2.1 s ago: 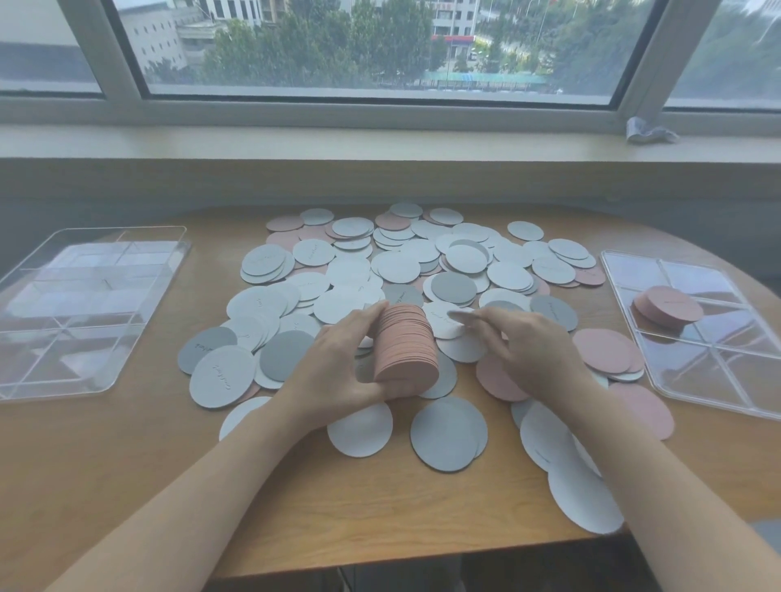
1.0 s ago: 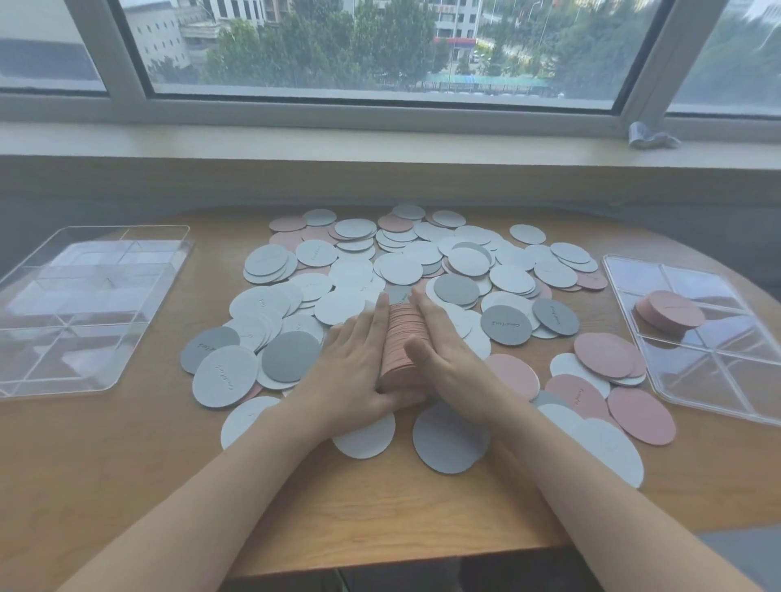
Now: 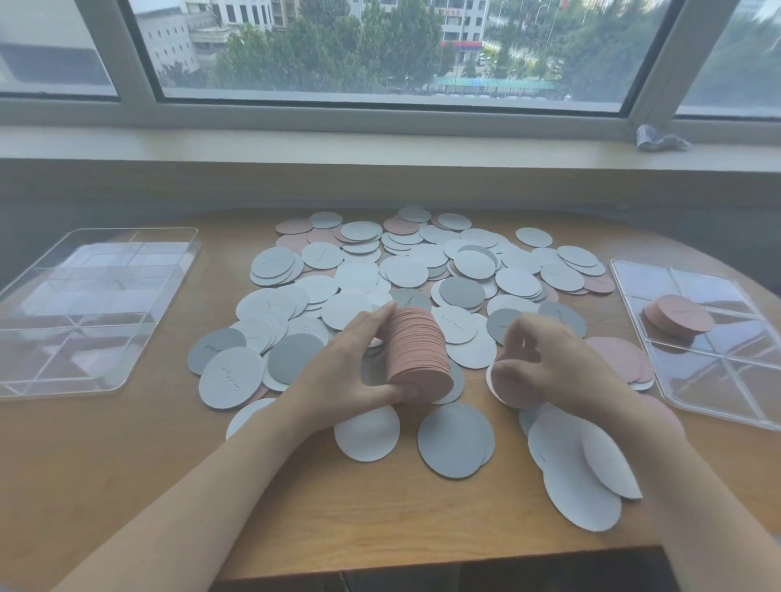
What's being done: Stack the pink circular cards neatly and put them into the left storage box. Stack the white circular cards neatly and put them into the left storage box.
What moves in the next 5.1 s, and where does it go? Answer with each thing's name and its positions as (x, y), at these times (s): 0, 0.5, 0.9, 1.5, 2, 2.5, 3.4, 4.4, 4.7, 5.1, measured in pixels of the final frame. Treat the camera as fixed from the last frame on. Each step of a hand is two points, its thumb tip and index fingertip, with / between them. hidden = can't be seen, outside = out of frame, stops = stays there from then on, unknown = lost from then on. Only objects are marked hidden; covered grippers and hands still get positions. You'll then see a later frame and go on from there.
stack of pink round cards: (417, 354) (418, 356) (410, 355) (420, 352) (419, 354) (227, 253) (30, 282) (21, 277) stops
pink round card: (516, 382) (427, 301) hidden hidden hidden hidden hidden hidden hidden hidden
stack of white round cards: hidden hidden hidden hidden hidden hidden hidden (205, 360) (307, 331) (376, 302)
left hand: (419, 390)/(396, 301) (417, 390)/(398, 306) (420, 390)/(388, 292) (436, 401)/(398, 295) (410, 394)/(401, 315) (192, 239)/(201, 234) outside (197, 347)/(207, 337) (294, 322)/(294, 315) (256, 324)/(266, 286)
right hand: (497, 366)/(507, 353) (440, 291)/(440, 288) (416, 298)/(389, 293) (428, 374)/(425, 305) (437, 389)/(428, 314) (234, 239)/(222, 229) (32, 220)/(42, 261) (338, 339)/(331, 332) (337, 349)/(339, 310) (383, 314)/(385, 313)

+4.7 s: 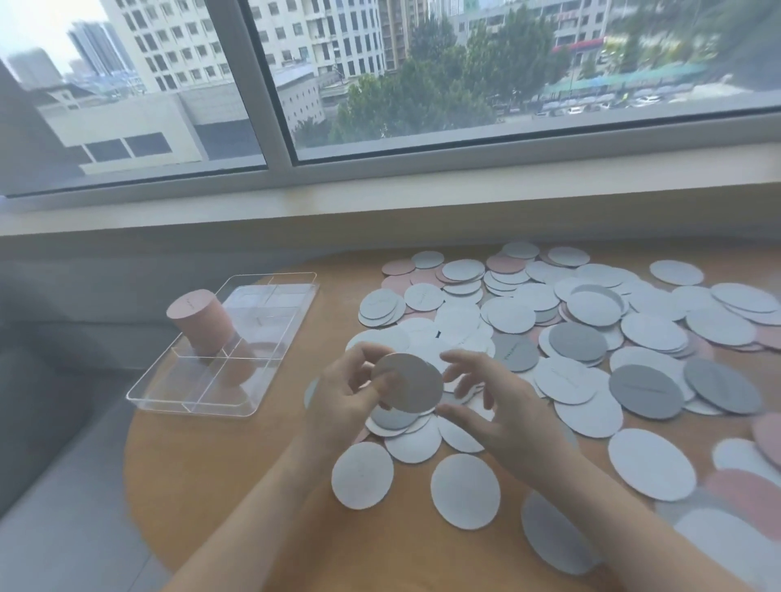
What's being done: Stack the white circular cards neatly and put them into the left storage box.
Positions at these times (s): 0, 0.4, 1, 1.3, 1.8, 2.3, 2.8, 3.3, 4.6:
stack of white round cards: (408, 383) (476, 356) (465, 361) (465, 357) (447, 367) (469, 372) (470, 369) (464, 370) (477, 368)
white round card: hidden (363, 368) (356, 365) (403, 346) hidden hidden hidden hidden hidden
left hand: (396, 374)/(396, 367) (363, 370)/(372, 332) (360, 363)/(359, 344) (401, 346)/(390, 334) (443, 367)/(443, 338) (383, 340)/(379, 311) (394, 357)/(380, 330) (365, 322)/(373, 327) (428, 376)/(426, 349)
right hand: (436, 406)/(439, 366) (484, 369)/(486, 369) (471, 372)/(472, 372) (474, 367)/(471, 367) (468, 359)/(442, 352) (478, 383)/(470, 353) (475, 376)/(469, 351) (470, 377)/(463, 357) (480, 378)/(478, 352)

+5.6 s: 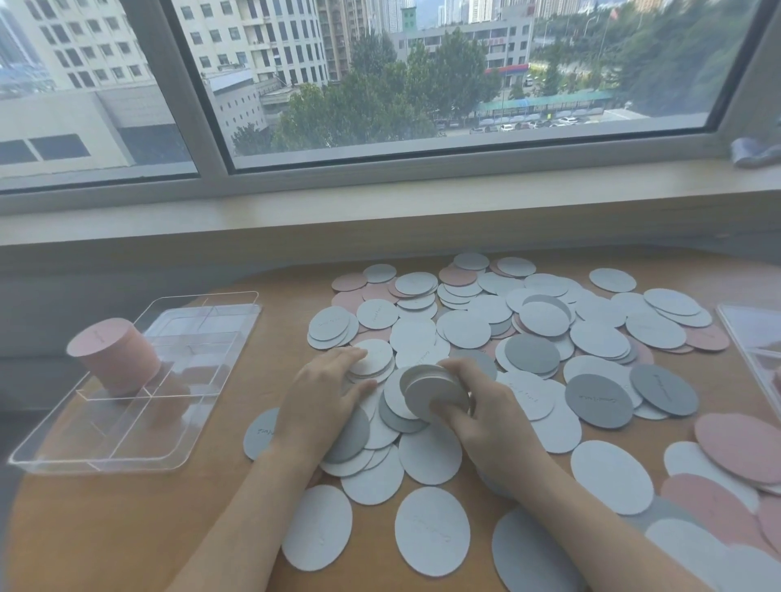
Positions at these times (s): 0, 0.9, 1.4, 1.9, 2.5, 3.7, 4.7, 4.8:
stack of white round cards: (433, 393) (425, 400) (456, 363) (414, 394) (428, 395) (433, 395) (420, 407) (424, 402)
few white round cards: (370, 359) (373, 384) (379, 385) hidden hidden hidden hidden hidden
left hand: (373, 380)/(366, 350) (348, 358)/(360, 360) (352, 362)/(368, 365) (400, 386)/(395, 352) (371, 373)/(376, 343) (378, 396)/(355, 347) (394, 378)/(418, 361) (382, 368)/(375, 347)
right hand: (438, 405)/(433, 378) (435, 411)/(419, 374) (460, 381)/(461, 349) (420, 399)/(408, 362) (430, 407)/(425, 375) (431, 408)/(429, 374) (425, 416)/(417, 358) (433, 411)/(422, 364)

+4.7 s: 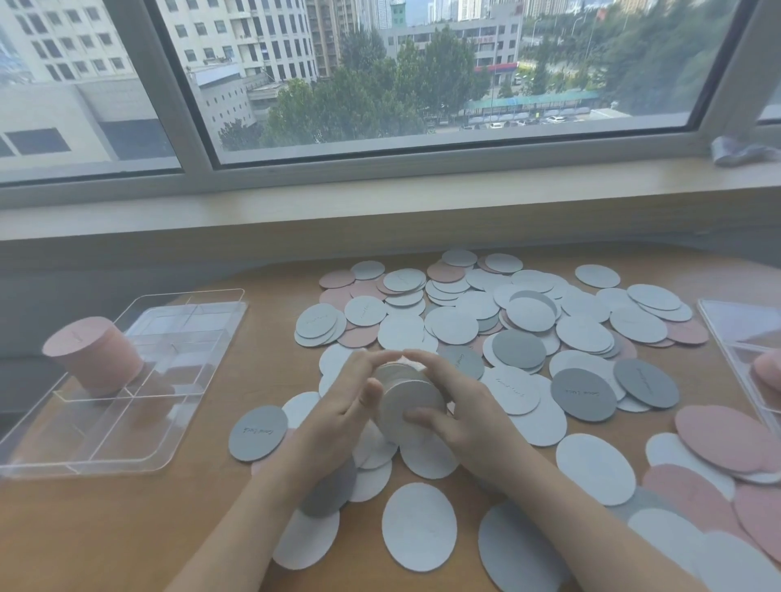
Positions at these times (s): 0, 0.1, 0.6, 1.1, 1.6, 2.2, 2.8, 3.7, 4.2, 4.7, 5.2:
stack of white round cards: (408, 403) (412, 397) (416, 390) (415, 390) (413, 392) (420, 390) (436, 378) (442, 376) (430, 382) (423, 388) (427, 388)
few white round cards: hidden hidden (344, 375) (340, 370) (337, 351) hidden hidden hidden hidden hidden hidden
white round card: hidden hidden hidden hidden hidden hidden hidden (376, 382) (364, 353) hidden hidden
left hand: (380, 374)/(405, 357) (369, 365)/(363, 343) (350, 376)/(322, 337) (339, 371)/(324, 356) (325, 344)/(314, 334) (380, 371)/(386, 337) (346, 364)/(358, 349) (384, 395)/(371, 352) (349, 355)/(354, 347) (393, 388)/(413, 358) (424, 416)/(406, 341)
right hand: (413, 412)/(404, 354) (420, 406)/(409, 360) (426, 401)/(418, 359) (426, 401)/(416, 361) (424, 402)/(412, 363) (425, 403)/(419, 365) (440, 386)/(438, 349) (441, 379)/(447, 341) (429, 390)/(435, 350) (420, 408)/(428, 334) (430, 404)/(421, 370)

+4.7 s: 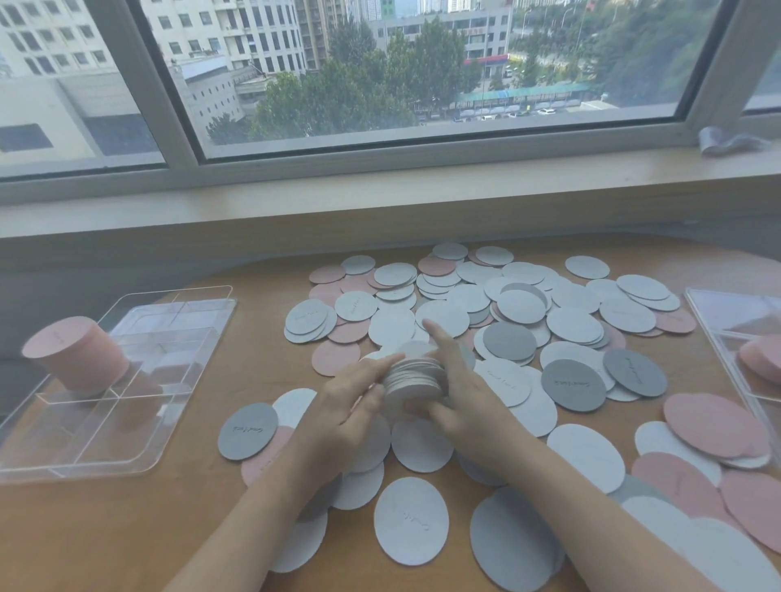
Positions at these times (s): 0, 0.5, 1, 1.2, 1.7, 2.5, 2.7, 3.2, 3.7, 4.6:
stack of white round cards: (414, 382) (417, 382) (409, 395) (407, 418) (403, 403) (419, 413) (420, 402) (436, 373) (476, 339) (439, 355)
left hand: (383, 383)/(403, 353) (414, 410)/(396, 336) (404, 409)/(402, 371) (392, 431)/(397, 396) (390, 419)/(393, 379) (397, 358)/(388, 337) (402, 362)/(390, 340) (390, 353)/(391, 330) (407, 365)/(401, 329) (398, 350)/(393, 346)
right hand: (411, 402)/(417, 328) (421, 398)/(412, 365) (431, 375)/(408, 360) (431, 370)/(427, 336) (444, 362)/(433, 349) (431, 427)/(416, 396) (428, 416)/(416, 382) (441, 391)/(436, 357) (469, 350)/(483, 326) (425, 369)/(436, 337)

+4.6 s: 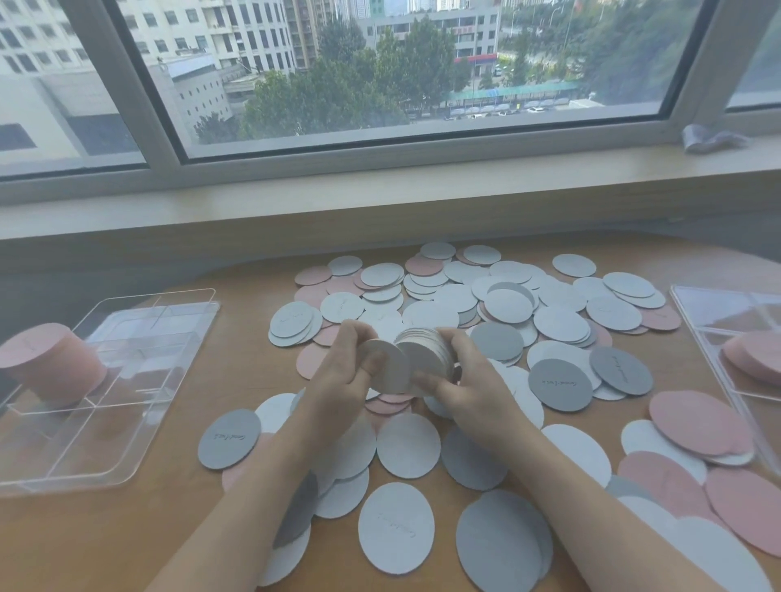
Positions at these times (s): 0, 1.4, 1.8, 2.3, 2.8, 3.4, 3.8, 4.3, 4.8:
stack of white round cards: (425, 358) (438, 354) (416, 363) (423, 367) (449, 349) (427, 363) (434, 360) (426, 364) (441, 354)
white round card: hidden hidden hidden hidden (390, 342) (373, 355) (378, 352) hidden hidden
left hand: (382, 353)/(378, 349) (375, 347)/(370, 349) (406, 377)/(396, 324) (413, 394)/(411, 326) (361, 361)/(390, 325) (350, 333)/(361, 327) (350, 331)/(359, 329) (398, 356)/(396, 355) (381, 353)/(391, 315)
right hand: (410, 372)/(422, 340) (440, 360)/(449, 311) (407, 370)/(415, 319) (413, 383)/(422, 333) (435, 358)/(457, 330) (427, 385)/(431, 342) (416, 368)/(437, 337) (407, 387)/(430, 336) (421, 370)/(449, 330)

